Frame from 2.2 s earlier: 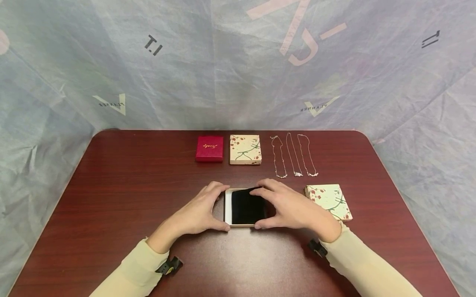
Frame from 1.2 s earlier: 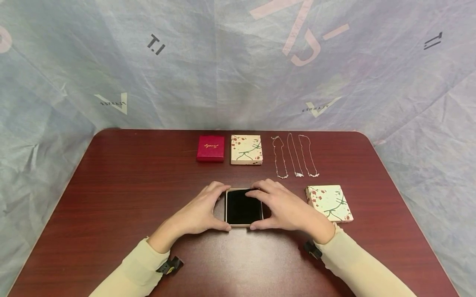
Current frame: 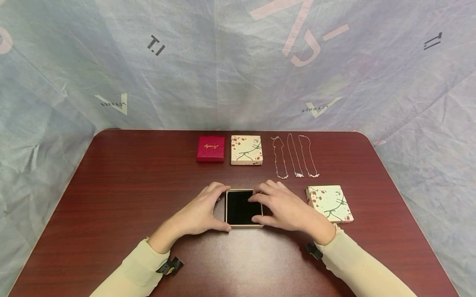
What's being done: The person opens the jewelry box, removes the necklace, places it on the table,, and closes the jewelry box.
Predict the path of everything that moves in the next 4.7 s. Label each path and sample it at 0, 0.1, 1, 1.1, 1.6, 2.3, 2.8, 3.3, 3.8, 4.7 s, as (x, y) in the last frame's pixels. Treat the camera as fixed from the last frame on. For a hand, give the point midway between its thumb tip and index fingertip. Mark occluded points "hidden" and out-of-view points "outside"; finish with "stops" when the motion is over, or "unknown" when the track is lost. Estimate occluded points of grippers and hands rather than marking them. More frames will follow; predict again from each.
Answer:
cream floral box lid: (330, 204) (330, 204) (330, 204) (330, 204) (330, 204) (330, 204) (330, 204) (330, 204) (329, 204) (319, 199)
right hand: (251, 211) (251, 211) (250, 211) (251, 210) (264, 204) (290, 199) (310, 200) (324, 204) (327, 206) (317, 200)

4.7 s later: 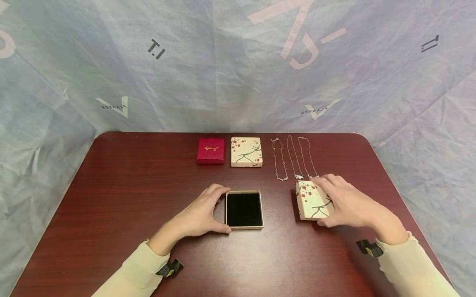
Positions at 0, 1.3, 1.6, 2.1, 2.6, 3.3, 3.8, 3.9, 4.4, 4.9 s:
cream floral box lid: (318, 200) (266, 201) (260, 202) (249, 204) (245, 205) (244, 207) stops
tan square jewelry box base: (245, 210) (242, 211) (237, 212) (230, 214) (238, 227) hidden hidden hidden hidden hidden
right hand: (317, 201) (266, 202) (258, 202) (248, 204) (244, 206) (243, 208) (243, 209) (243, 209) (247, 209) (252, 210)

